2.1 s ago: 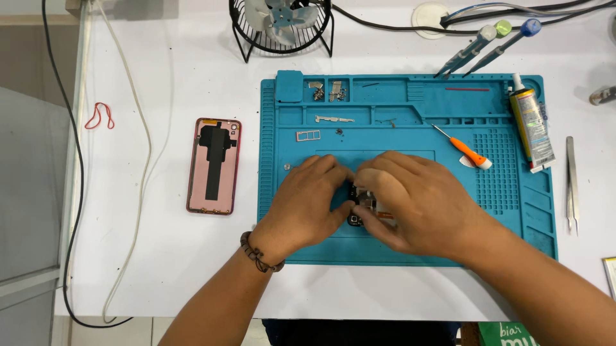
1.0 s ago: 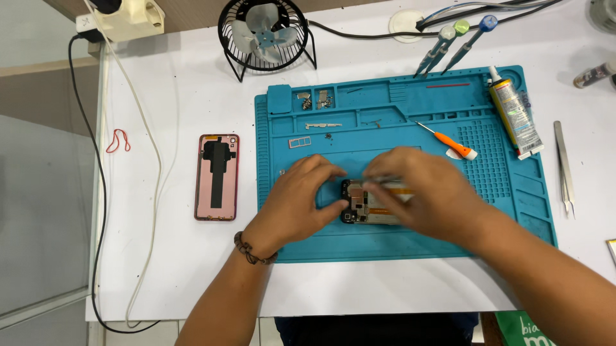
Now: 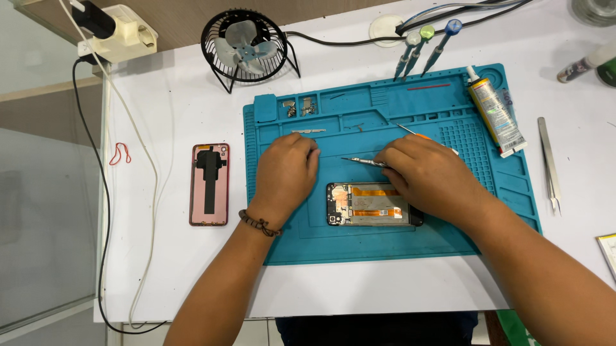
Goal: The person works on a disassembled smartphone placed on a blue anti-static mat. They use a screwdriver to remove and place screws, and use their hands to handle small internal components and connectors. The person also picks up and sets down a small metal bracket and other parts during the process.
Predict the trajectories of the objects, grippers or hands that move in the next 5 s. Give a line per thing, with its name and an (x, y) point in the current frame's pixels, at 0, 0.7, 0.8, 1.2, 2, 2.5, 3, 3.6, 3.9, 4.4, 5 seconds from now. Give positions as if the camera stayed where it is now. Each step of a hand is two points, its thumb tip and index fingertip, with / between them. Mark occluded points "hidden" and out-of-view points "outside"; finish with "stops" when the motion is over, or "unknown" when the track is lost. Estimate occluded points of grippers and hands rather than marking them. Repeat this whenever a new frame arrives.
silver precision screwdriver: (375, 163) (388, 153) (394, 154) (394, 162) (387, 174) (384, 173) (360, 195) hidden hidden hidden hidden
left hand: (315, 151)/(314, 150) (317, 177)/(314, 175) (322, 179)/(318, 177) (332, 189)/(324, 160) (335, 189)/(324, 169) (339, 193)/(336, 167) (331, 205)/(332, 176) (330, 211)/(329, 185) (329, 207)/(329, 184) (318, 171)/(318, 156) (300, 145)/(309, 155)
right hand: (384, 170)/(384, 166) (391, 161)/(392, 151) (394, 165)/(400, 148) (392, 167)/(415, 143) (388, 181)/(408, 167) (380, 180)/(397, 164) (355, 201)/(357, 185) (326, 210)/(330, 203) (327, 204)/(328, 207) (322, 218)/(329, 207) (329, 216)/(332, 202)

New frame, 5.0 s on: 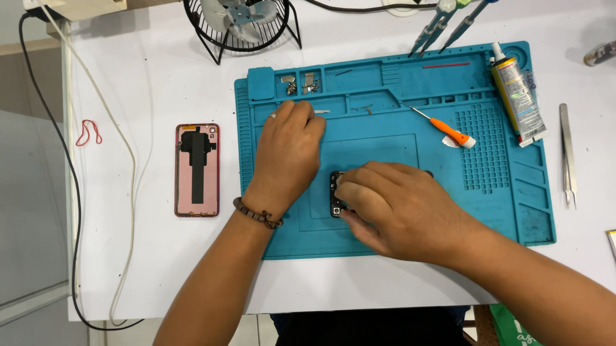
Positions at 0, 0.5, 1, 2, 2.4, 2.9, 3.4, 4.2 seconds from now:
silver precision screwdriver: hidden hidden (419, 153) (406, 165) (388, 168) (402, 155) (384, 187) hidden
left hand: (303, 127)/(313, 138) (310, 132)/(320, 136) (338, 174)/(335, 146) (336, 168)/(327, 152) (329, 160)/(315, 140) (341, 170)/(322, 122) (332, 189)/(336, 166) (331, 193)/(331, 172)
right hand: (339, 210)/(345, 194) (342, 203)/(344, 190) (405, 157)/(436, 129) (399, 175)/(432, 159) (393, 182)/(424, 184) (395, 158)/(429, 146) (363, 186)/(378, 177) (339, 200)/(341, 195)

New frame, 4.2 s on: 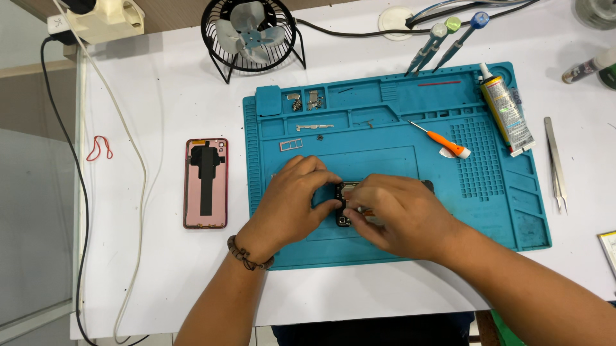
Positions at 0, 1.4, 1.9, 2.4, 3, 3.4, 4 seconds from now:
silver precision screwdriver: hidden hidden hidden (396, 185) (418, 158) (409, 154) (408, 157)
left hand: (337, 204)/(337, 184) (318, 142)/(316, 139) (317, 140)/(315, 145) (313, 146)/(313, 151) (328, 158)/(328, 161) (342, 172)/(333, 152) (343, 169)/(333, 153)
right hand: (346, 209)/(349, 204) (346, 219)/(348, 219) (346, 220)/(350, 217) (384, 186)/(391, 169) (399, 163)/(418, 139) (407, 158)/(430, 134) (402, 162)/(427, 140)

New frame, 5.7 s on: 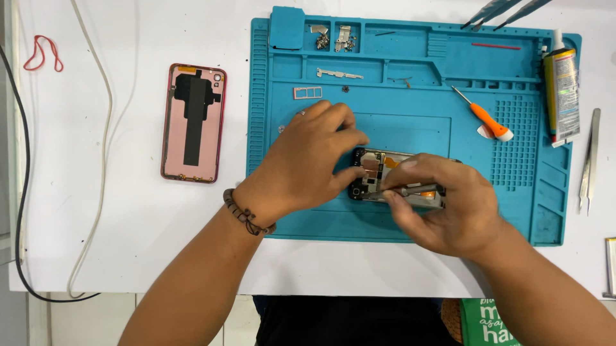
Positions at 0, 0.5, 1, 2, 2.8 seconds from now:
silver precision screwdriver: (404, 191) (397, 196) hidden hidden (477, 126)
left hand: (365, 175)/(362, 149) (363, 178)/(361, 156) (358, 179)/(359, 154) (361, 181)/(360, 155) (370, 191)/(374, 142)
right hand: (390, 196)/(406, 170) (379, 197)/(393, 176) (371, 209)/(360, 202) (358, 209)/(375, 211) (467, 139)/(485, 132)

